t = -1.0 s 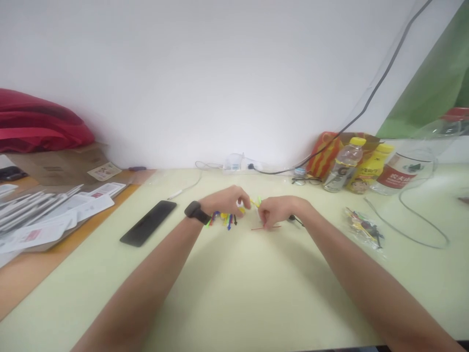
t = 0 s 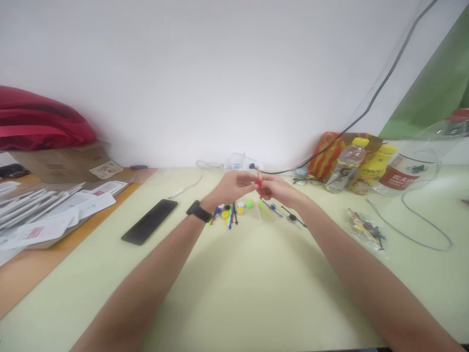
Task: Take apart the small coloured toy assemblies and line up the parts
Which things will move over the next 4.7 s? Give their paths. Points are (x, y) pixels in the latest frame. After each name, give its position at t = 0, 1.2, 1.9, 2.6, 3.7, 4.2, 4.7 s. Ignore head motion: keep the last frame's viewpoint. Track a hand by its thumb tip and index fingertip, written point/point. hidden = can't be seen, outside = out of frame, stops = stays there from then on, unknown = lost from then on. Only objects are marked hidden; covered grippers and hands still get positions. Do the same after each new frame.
red toy stick: (259, 184) (260, 224) stops
red toy disc: (259, 182) (255, 207) (252, 209) stops
blue toy stick: (273, 208) (273, 208) (273, 206) (259, 175) (257, 185) (264, 187) (265, 205)
blue toy disc: (273, 206) (273, 206) (265, 193) (257, 179) (256, 181) (256, 183) (252, 217)
left hand: (258, 188)/(263, 183) (258, 214)/(258, 211) (254, 214)/(255, 203) (260, 180)/(258, 177) (257, 187)/(263, 185) (259, 187)/(259, 184) (253, 226)/(257, 223)
right hand: (259, 189)/(259, 188) (257, 193)/(257, 190) (277, 207)/(271, 205) (257, 180)/(258, 179) (257, 184)/(256, 183) (260, 183)/(258, 182) (269, 205)/(267, 201)

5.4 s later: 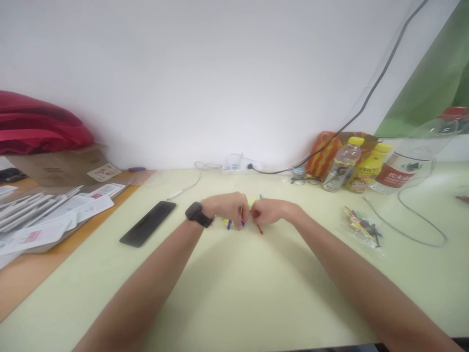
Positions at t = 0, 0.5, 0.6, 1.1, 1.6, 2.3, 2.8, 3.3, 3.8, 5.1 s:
red toy stick: (258, 224) (258, 207) (257, 210) (257, 210) (257, 211) (257, 211) hidden hidden hidden (253, 217)
blue toy stick: hidden hidden hidden (258, 202) (261, 210) (261, 210) (261, 210) hidden hidden (256, 218)
black toy stick: (291, 216) (291, 216) (291, 216) (291, 216) (291, 216) (280, 203) (260, 192) (265, 210) hidden (256, 217)
black toy disc: (289, 217) (289, 217) (289, 217) (289, 217) (289, 217) (272, 202) (257, 189) (251, 220) hidden (248, 218)
yellow toy stick: hidden (258, 206) (259, 207) (259, 208) (259, 210) (259, 210) hidden hidden hidden (253, 216)
left hand: (241, 228)/(244, 226) (241, 218)/(245, 208) (241, 216)/(245, 206) (241, 218)/(244, 207) (237, 212)/(242, 207) (243, 217)/(245, 207) (263, 195)/(262, 193) (252, 228)/(254, 223) (250, 225)/(252, 219) (243, 208)/(243, 199)
right hand: (261, 224)/(264, 222) (260, 209)/(263, 210) (259, 207)/(263, 208) (254, 209)/(256, 203) (271, 206)/(272, 201) (283, 208)/(280, 206) (263, 194)/(260, 190) (263, 206)/(260, 202) (254, 213)/(254, 202) (250, 209)/(248, 205)

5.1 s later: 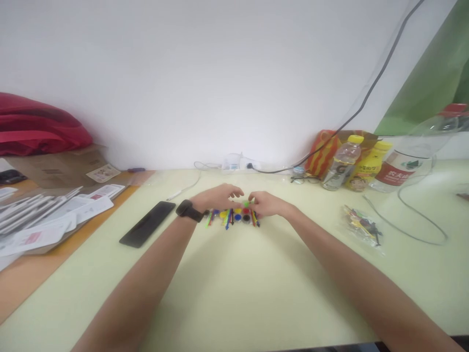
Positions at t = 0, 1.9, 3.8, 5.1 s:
green toy stick: hidden hidden (293, 221) (275, 189)
green toy disc: hidden hidden (290, 217) (273, 190)
left hand: (243, 208)/(243, 198) (231, 213)/(236, 204) (219, 201)/(222, 193) (276, 195)/(277, 191)
right hand: (250, 208)/(248, 205) (364, 209)/(365, 205) unknown

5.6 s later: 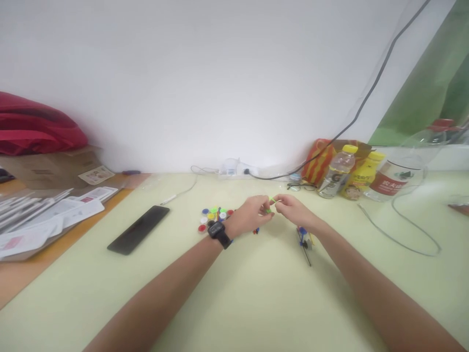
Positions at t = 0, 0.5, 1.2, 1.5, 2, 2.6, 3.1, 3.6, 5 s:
green toy stick: (274, 201) (281, 220) stops
red toy stick: hidden (296, 221) (295, 214) (293, 208) (278, 211) (279, 197) (279, 206) (281, 212) hidden
red toy disc: hidden hidden hidden (296, 208) (277, 206) (277, 198) (277, 201) (279, 222) (271, 215)
left hand: (273, 215)/(270, 214) (267, 219)/(267, 220) (273, 214)/(275, 211) (275, 214)/(277, 208) (280, 210)/(279, 209) (281, 201)/(283, 197) (279, 210)/(280, 208) (281, 227)/(283, 228) (278, 197)/(278, 197)
right hand: (276, 208)/(271, 208) (295, 211)/(300, 213) (295, 212)/(298, 214) (294, 207)/(298, 209) (273, 202)/(282, 206) (279, 198)/(278, 200) (280, 208)/(280, 207) (285, 208)/(283, 204) (277, 194)/(277, 202)

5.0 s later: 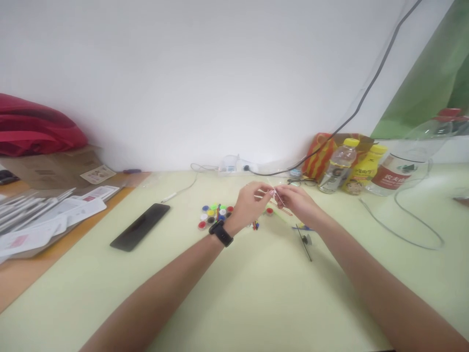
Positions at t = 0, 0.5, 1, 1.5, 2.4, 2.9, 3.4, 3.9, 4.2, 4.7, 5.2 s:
white toy stick: (276, 194) (278, 196) (277, 203) (279, 210) stops
white toy disc: (273, 195) (275, 198) (271, 213) (268, 226) (264, 220) (261, 217) stops
yellow toy stick: hidden hidden hidden hidden (305, 218) (300, 196) (272, 191) (275, 194) (282, 192) (285, 209) (285, 209)
yellow toy disc: hidden hidden hidden hidden (304, 221) (300, 201) (270, 195) (272, 196) (273, 204) (271, 218) (271, 216)
left hand: (275, 193)/(275, 192) (278, 207)/(278, 206) (275, 214)/(273, 212) (271, 230)/(270, 228) (266, 216)/(273, 215) (268, 210)/(274, 203) (274, 203)/(276, 198) (276, 206)/(277, 203) (277, 212)/(275, 210) (273, 222)/(272, 224) (267, 219)/(268, 218)
right hand: (275, 190)/(275, 198) (277, 202)/(276, 202) (276, 211)/(273, 208) (278, 208)/(279, 207) (307, 215)/(307, 212) (297, 201)/(303, 203) (274, 195)/(275, 195) (275, 202)/(275, 198) (281, 201)/(275, 199) (290, 210)/(294, 211) (309, 223)/(311, 224)

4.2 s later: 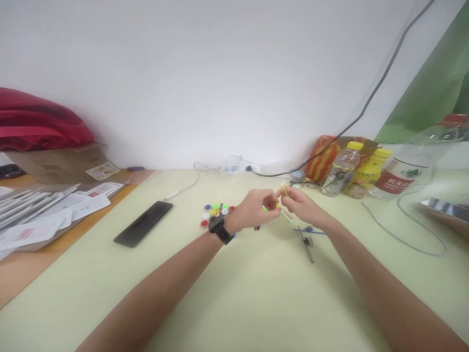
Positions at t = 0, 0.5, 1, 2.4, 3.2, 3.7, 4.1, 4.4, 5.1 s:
yellow toy stick: (285, 193) (288, 210) (288, 210) (288, 210) (288, 210) (288, 210) (288, 210) hidden hidden
yellow toy disc: (277, 204) (274, 218) stops
blue toy stick: (310, 231) (310, 231) (309, 224) (276, 190) (279, 196) (285, 208) (285, 208) (285, 208) hidden
blue toy disc: (309, 229) (309, 229) (307, 222) (277, 193) (277, 200) (270, 227) (268, 221) stops
black toy stick: (306, 244) (306, 244) (306, 244) (306, 244) (306, 244) (306, 244) (305, 244) (301, 231) (281, 198)
black toy disc: (306, 242) (306, 242) (306, 242) (306, 242) (306, 242) (306, 242) (307, 241) (299, 228) (279, 196)
left hand: (280, 212)/(278, 210) (275, 222)/(274, 225) (269, 219)/(271, 219) (284, 200)/(278, 195) (279, 207)/(283, 204) (273, 234)/(276, 236) (271, 226)/(277, 215) (272, 224)/(277, 213) (280, 200)/(279, 195)
right hand: (284, 202)/(279, 200) (292, 211)/(296, 212) (311, 224)/(313, 225) (279, 193)/(277, 197) (279, 201)/(277, 202) (283, 204)/(281, 197) (300, 241)/(307, 233) (300, 233)/(298, 229) (278, 196)/(275, 199)

